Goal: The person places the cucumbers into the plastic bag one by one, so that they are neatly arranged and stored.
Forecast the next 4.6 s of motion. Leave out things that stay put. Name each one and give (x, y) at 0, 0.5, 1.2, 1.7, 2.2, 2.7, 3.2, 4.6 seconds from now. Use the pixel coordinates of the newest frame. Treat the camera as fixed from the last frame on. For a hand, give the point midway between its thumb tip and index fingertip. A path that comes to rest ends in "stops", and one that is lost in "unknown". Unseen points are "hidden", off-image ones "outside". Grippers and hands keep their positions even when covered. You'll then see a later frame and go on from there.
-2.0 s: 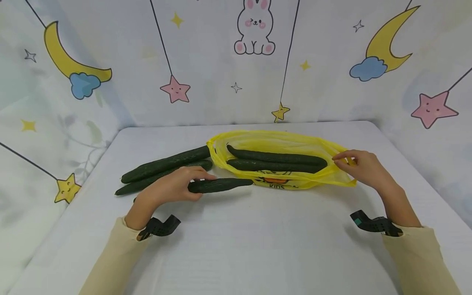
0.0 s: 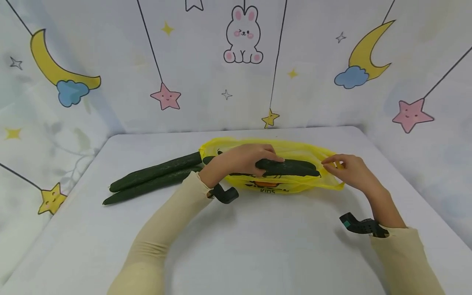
dark green cucumber with a thin tip: (263, 166) (275, 167) (270, 160) stops
left hand: (275, 170) (286, 168) (282, 160) (282, 158) (279, 160) (271, 161) (260, 162) (241, 165)

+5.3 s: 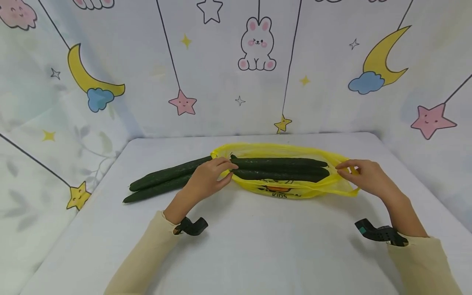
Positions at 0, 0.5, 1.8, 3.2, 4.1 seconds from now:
thick dark green cucumber: (171, 173) (171, 173) (171, 171) (176, 161) (193, 151)
left hand: (236, 172) (215, 161) (190, 166) (189, 156) (203, 149)

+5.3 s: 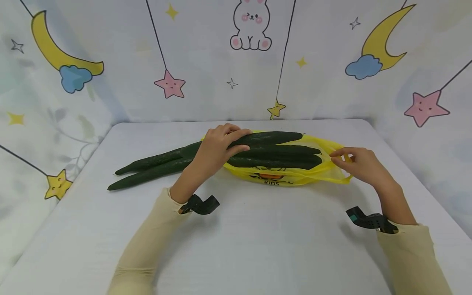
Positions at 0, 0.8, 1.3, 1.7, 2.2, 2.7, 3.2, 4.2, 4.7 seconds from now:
thick dark green cucumber: (246, 140) (283, 148) (283, 154) (278, 156) (273, 158) stops
left hand: (251, 142) (293, 149) (297, 155) (294, 155) (291, 155) (290, 156) (280, 155) (246, 156) (227, 160)

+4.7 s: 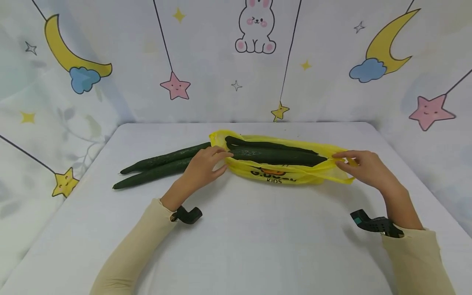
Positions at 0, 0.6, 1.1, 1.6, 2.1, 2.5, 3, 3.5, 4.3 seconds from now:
long dark green cucumber with a rounded end: (162, 171) (162, 171) (162, 171) (162, 171) (163, 173) (164, 173) (172, 172) (173, 169) (196, 156)
left hand: (231, 161) (208, 157) (198, 160) (192, 165) (190, 169) (188, 169) (194, 168) (197, 167) (216, 159)

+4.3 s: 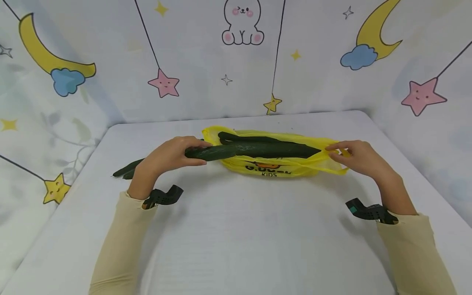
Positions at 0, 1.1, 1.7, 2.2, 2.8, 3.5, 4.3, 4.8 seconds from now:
long dark green cucumber with a rounded end: (188, 155) (227, 143) (246, 142) (257, 142) (269, 142) (267, 139) stops
left hand: (209, 157) (253, 144) (270, 141) (281, 143) (295, 144) (290, 139) (280, 137) (273, 141)

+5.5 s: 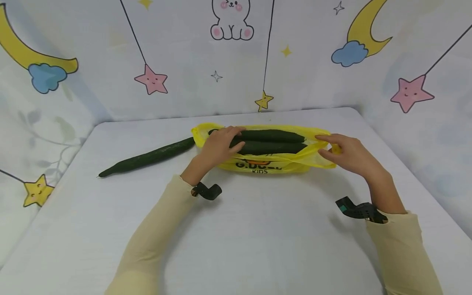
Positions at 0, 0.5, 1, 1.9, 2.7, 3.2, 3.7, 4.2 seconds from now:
slender dark green cucumber: (148, 158) (148, 158) (148, 158) (148, 158) (146, 157) (143, 156) (142, 152) (143, 146)
left hand: (247, 137) (229, 136) (201, 135) (177, 148) (167, 150) (164, 148) (163, 143) (165, 138)

